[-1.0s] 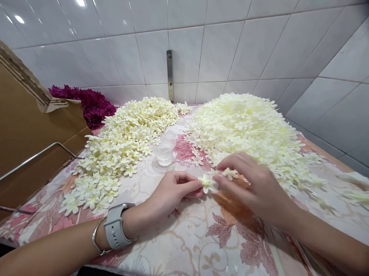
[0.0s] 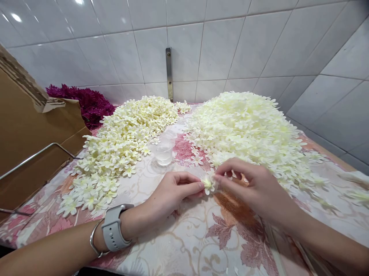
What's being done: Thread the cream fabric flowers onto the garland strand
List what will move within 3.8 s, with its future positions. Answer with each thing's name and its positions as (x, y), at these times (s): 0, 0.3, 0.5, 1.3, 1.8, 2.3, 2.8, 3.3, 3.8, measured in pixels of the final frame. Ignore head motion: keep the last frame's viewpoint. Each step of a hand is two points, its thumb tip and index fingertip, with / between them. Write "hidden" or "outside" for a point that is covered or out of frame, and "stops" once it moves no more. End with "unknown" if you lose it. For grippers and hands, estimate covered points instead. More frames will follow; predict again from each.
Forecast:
left hand: (209, 185)/(206, 192) (209, 186)/(206, 192) (209, 187)/(207, 192) (209, 185)/(204, 178) stops
right hand: (220, 172)/(219, 177) (212, 184)/(212, 190) (215, 179)/(213, 189) (213, 178)/(210, 186) (219, 171)/(218, 169) (212, 174)/(212, 184) (210, 182)/(210, 192) (219, 169)/(216, 173) (214, 180)/(211, 189)

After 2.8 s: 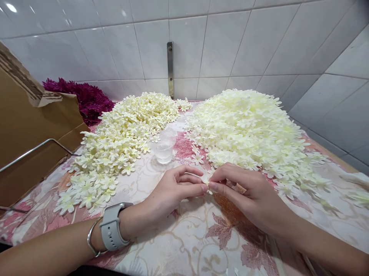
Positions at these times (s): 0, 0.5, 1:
right hand: (212, 182)/(211, 192) (221, 169)/(218, 173) (215, 179)/(212, 189)

